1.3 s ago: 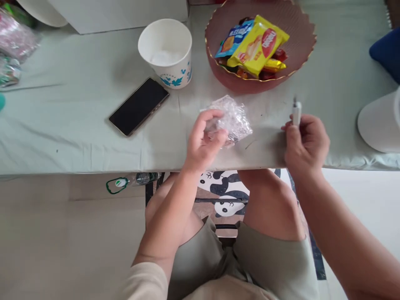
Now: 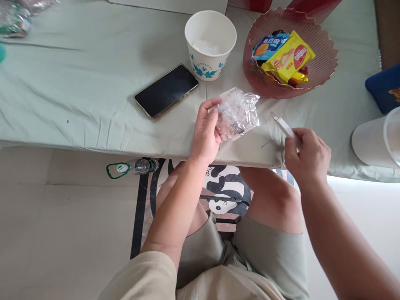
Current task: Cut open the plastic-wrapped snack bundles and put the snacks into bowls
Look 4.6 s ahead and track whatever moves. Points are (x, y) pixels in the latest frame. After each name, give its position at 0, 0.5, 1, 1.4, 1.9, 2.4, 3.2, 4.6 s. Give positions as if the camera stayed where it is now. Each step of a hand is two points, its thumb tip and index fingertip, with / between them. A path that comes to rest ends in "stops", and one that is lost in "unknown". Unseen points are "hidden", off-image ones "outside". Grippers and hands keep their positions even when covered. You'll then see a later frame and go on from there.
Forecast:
clear plastic wrap: (238, 114) (245, 123) (248, 138) (250, 142) (256, 115) (255, 115) (251, 113) (242, 102)
bunch of white and brown snack packets: (235, 118) (243, 125) (248, 131) (246, 137) (243, 132) (241, 129) (231, 123) (238, 118)
left hand: (218, 108)/(223, 102) (240, 129)/(239, 110) (243, 122)/(243, 103) (256, 149)/(255, 112) (251, 146)/(243, 101) (250, 131)/(246, 111) (250, 123)/(232, 103) (248, 116)/(222, 101)
right hand: (288, 141)/(287, 139) (263, 133)/(259, 127) (269, 172)/(264, 168) (269, 133)/(264, 138) (293, 103)/(297, 100) (245, 145)/(252, 128) (269, 130)/(273, 130) (236, 121)/(250, 110)

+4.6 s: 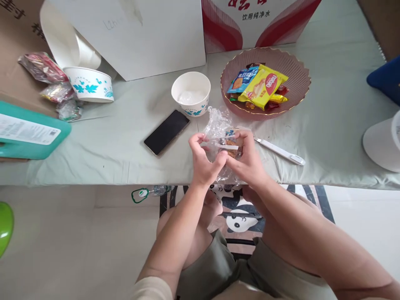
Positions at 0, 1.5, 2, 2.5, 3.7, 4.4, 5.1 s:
clear plastic wrap: (220, 137) (215, 164) (215, 164) (221, 150) (177, 209) (207, 182) (213, 163)
bunch of white and brown snack packets: (225, 145) (259, 86) (263, 84) stops
left hand: (225, 151)/(205, 138) (195, 137)/(195, 144) (170, 130)/(174, 135) (158, 126)/(169, 141) unknown
right hand: (218, 154)/(230, 141) (245, 114)/(250, 86) (255, 136)/(258, 143) (272, 133)/(273, 142) (210, 184)/(212, 181) (249, 169)/(259, 167) (263, 146)/(274, 120)

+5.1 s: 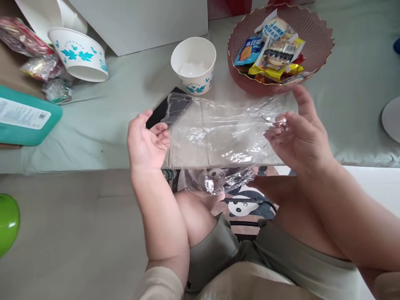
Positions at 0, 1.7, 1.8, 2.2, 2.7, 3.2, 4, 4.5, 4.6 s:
clear plastic wrap: (220, 140) (237, 154) (236, 143) (227, 141) (220, 151) (228, 129) (243, 127) (245, 120) (241, 131)
left hand: (142, 111)/(149, 113) (139, 111)/(113, 93) (155, 116)/(131, 99) (182, 129)/(153, 104) (191, 158)/(167, 92) (167, 107)/(186, 105) (231, 135)/(205, 93) (219, 141)/(225, 143) (223, 146)/(226, 148)
right hand: (277, 117)/(289, 89) (330, 127)/(348, 104) (298, 128)/(324, 107) (273, 130)/(296, 102) (227, 149)/(222, 110) (234, 125)/(252, 126) (281, 132)/(295, 94) (271, 138)/(266, 140) (267, 145)/(266, 148)

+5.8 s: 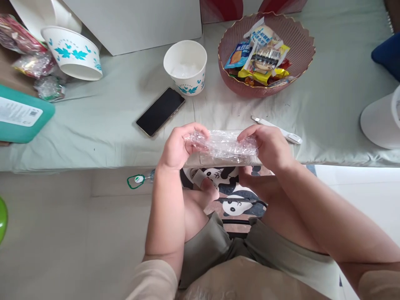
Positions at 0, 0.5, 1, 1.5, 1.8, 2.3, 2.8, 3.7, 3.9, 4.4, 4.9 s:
clear plastic wrap: (225, 145) (224, 148) (227, 138) (185, 50) hidden hidden hidden hidden hidden (186, 67) (186, 67)
clear plastic wrap: (20, 35) (20, 35) (20, 35) (20, 35) (20, 35) (20, 35) (24, 54) (55, 70) (115, 114) (189, 120) (206, 127)
bunch of brown and green snack bars: (20, 35) (20, 35) (20, 35) (20, 35) (20, 35) (20, 35) (26, 55) (60, 70) (122, 114) (190, 119) (206, 127)
red and yellow snack bars: hidden hidden hidden (14, 31) (14, 31) (14, 31) (20, 48) (65, 71) (124, 120) (254, 120) (239, 112)
left hand: (199, 125)/(206, 135) (205, 139)/(216, 128) (220, 142)/(226, 130) (171, 122)/(174, 120) (152, 121)/(156, 121) (125, 120)/(123, 123) (115, 123)/(118, 125) (97, 122)/(106, 127) (97, 112)/(122, 112) (184, 105)/(180, 105) (213, 113)/(192, 105)
right hand: (244, 133)/(238, 143) (230, 152)/(235, 156) (231, 144)/(235, 126) (188, 70)/(186, 64) (142, 32)/(148, 32) (58, 85)/(14, 60) (60, 84)/(54, 83) (47, 85)/(54, 84) (118, 119)/(130, 118) (249, 109)/(253, 106) (239, 144)/(234, 122)

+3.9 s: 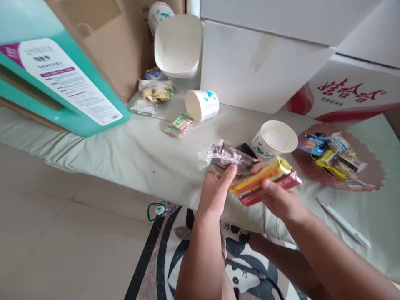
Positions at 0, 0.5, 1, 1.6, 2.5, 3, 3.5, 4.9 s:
white utility knife: (344, 223) (344, 223) (344, 223) (344, 223) (338, 211) (350, 228) (330, 245) (354, 212)
clear plastic wrap: (227, 158) (272, 179) (294, 196) (332, 210) (297, 191) (305, 199) (279, 176) (306, 205)
bunch of brown and green snack bars: (231, 159) (270, 178) (290, 194) (327, 210) (294, 190) (301, 199) (275, 174) (301, 199)
red and yellow snack bars: (266, 181) (363, 217) (371, 214) stops
left hand: (237, 162)/(236, 160) (291, 174)/(270, 165) (339, 201)/(295, 175) (357, 253)/(324, 195) (316, 213)/(306, 183) (318, 222)/(315, 192) (311, 196)/(283, 165) (327, 204)/(308, 171)
right hand: (262, 179)/(252, 172) (361, 205)/(350, 198) (358, 240)/(348, 213) (356, 218)/(350, 202) (338, 213)/(336, 210) (354, 220)/(344, 232) (336, 244)/(336, 260) (352, 231)/(341, 214)

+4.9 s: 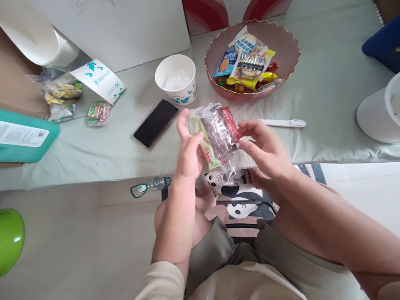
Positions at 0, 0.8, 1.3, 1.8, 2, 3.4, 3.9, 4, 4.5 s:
clear plastic wrap: (216, 139) (215, 157) (195, 177) (175, 151) (166, 155) hidden (102, 178) (99, 177) (147, 206)
bunch of brown and green snack bars: (214, 136) (231, 152) (221, 165) (218, 162) (220, 158) (224, 128) (233, 69) (229, 69) (234, 71)
left hand: (205, 132)/(190, 107) (196, 123)/(192, 139) (187, 123)/(185, 166) (156, 120)/(157, 133) (136, 121)/(134, 133) unknown
right hand: (233, 146)/(233, 134) (233, 151)/(227, 142) (226, 151)/(208, 162) (220, 144)/(218, 152) (224, 141)/(214, 146) (215, 121)/(220, 110) (239, 71)/(239, 50) (247, 81)/(242, 79) (184, 150)/(189, 149)

